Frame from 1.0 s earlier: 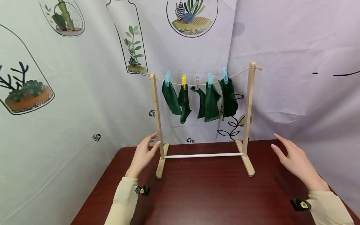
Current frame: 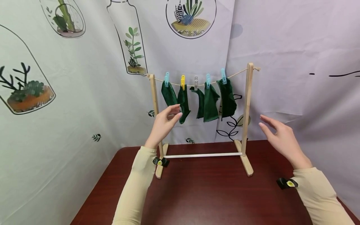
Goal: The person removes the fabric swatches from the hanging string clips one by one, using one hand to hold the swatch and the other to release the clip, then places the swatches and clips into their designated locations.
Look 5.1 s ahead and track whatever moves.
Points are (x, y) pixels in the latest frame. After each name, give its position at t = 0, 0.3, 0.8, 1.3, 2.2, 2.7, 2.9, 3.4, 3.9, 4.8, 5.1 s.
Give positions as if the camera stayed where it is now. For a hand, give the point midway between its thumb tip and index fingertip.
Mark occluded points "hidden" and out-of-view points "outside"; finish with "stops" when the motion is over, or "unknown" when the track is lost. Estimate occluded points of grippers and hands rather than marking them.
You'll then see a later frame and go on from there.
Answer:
left hand: (178, 110) (191, 99) (210, 86) (220, 80) (222, 69) (222, 67) (222, 67) (225, 68) (225, 71) stops
right hand: (260, 120) (256, 114) (248, 101) (239, 94) (230, 88) (227, 86) (229, 85) (231, 87) (231, 87) (234, 84) (235, 83)

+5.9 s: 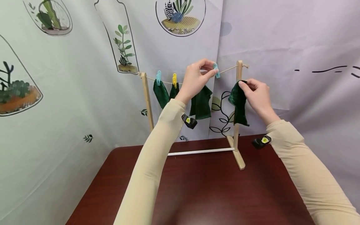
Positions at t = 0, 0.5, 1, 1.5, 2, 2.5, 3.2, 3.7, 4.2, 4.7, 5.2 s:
light blue clothespin: (217, 71) (199, 74) (160, 73) (130, 89) (127, 125) (127, 144) (131, 162) (138, 166) (140, 168) (142, 169) (144, 169)
dark green fabric swatch: (238, 102) (246, 105) (261, 108) (273, 112) (277, 131) (277, 149) (271, 161) (261, 161) (254, 159) (253, 160) (251, 159)
left hand: (215, 66) (199, 65) (156, 67) (125, 82) (121, 119) (121, 140) (127, 158) (134, 162) (137, 164) (140, 165) (141, 165)
right hand: (239, 84) (248, 85) (265, 86) (279, 92) (283, 113) (284, 133) (275, 147) (266, 145) (256, 142) (248, 142) (244, 143)

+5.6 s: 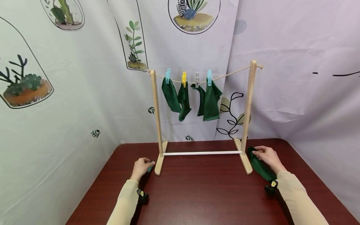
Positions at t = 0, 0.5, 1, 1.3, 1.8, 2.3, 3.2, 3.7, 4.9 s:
left hand: (148, 164) (149, 164) (149, 164) (149, 164) (150, 164) (149, 164) (148, 146) (149, 130) (173, 102)
right hand: (254, 152) (254, 156) (250, 154) (249, 153) (250, 154) (256, 155) (260, 138) (263, 125) (248, 106)

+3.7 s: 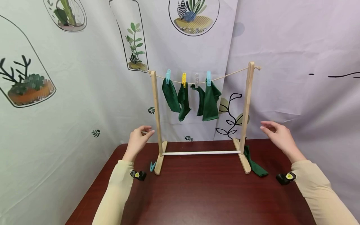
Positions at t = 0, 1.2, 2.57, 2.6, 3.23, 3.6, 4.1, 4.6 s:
left hand: (150, 130) (173, 102) (204, 72) (204, 72) (209, 70) stops
right hand: (261, 125) (246, 107) (220, 92) (219, 92) (220, 89) (213, 91) (217, 90) (219, 87)

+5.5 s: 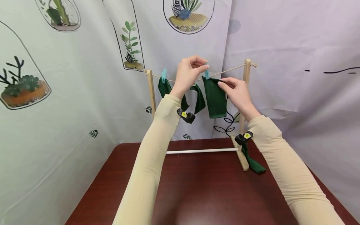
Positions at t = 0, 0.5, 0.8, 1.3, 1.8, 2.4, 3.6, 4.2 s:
light blue clothespin: (206, 72) (200, 72) (189, 74) (160, 79) (136, 98) (130, 131) (134, 160) (137, 163)
dark green fabric swatch: (215, 97) (226, 101) (239, 101) (263, 107) (276, 120) (280, 144) (273, 154) (267, 155)
left hand: (206, 63) (198, 63) (186, 65) (156, 71) (132, 91) (125, 126) (130, 157) (134, 159)
right hand: (217, 81) (228, 82) (243, 81) (268, 88) (282, 104) (283, 129) (271, 140) (265, 144)

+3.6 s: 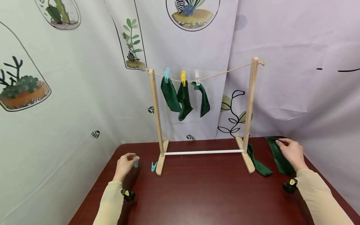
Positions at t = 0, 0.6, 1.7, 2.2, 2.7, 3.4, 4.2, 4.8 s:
light blue clothespin: (136, 162) (139, 164) stops
dark green fabric swatch: (281, 156) (274, 158) (273, 161) stops
left hand: (132, 158) (136, 160) (140, 162) (140, 162) (140, 161) (134, 156) (128, 129) (143, 120)
right hand: (278, 141) (272, 146) (270, 154) (270, 153) (270, 154) (273, 150) (275, 121) (265, 112)

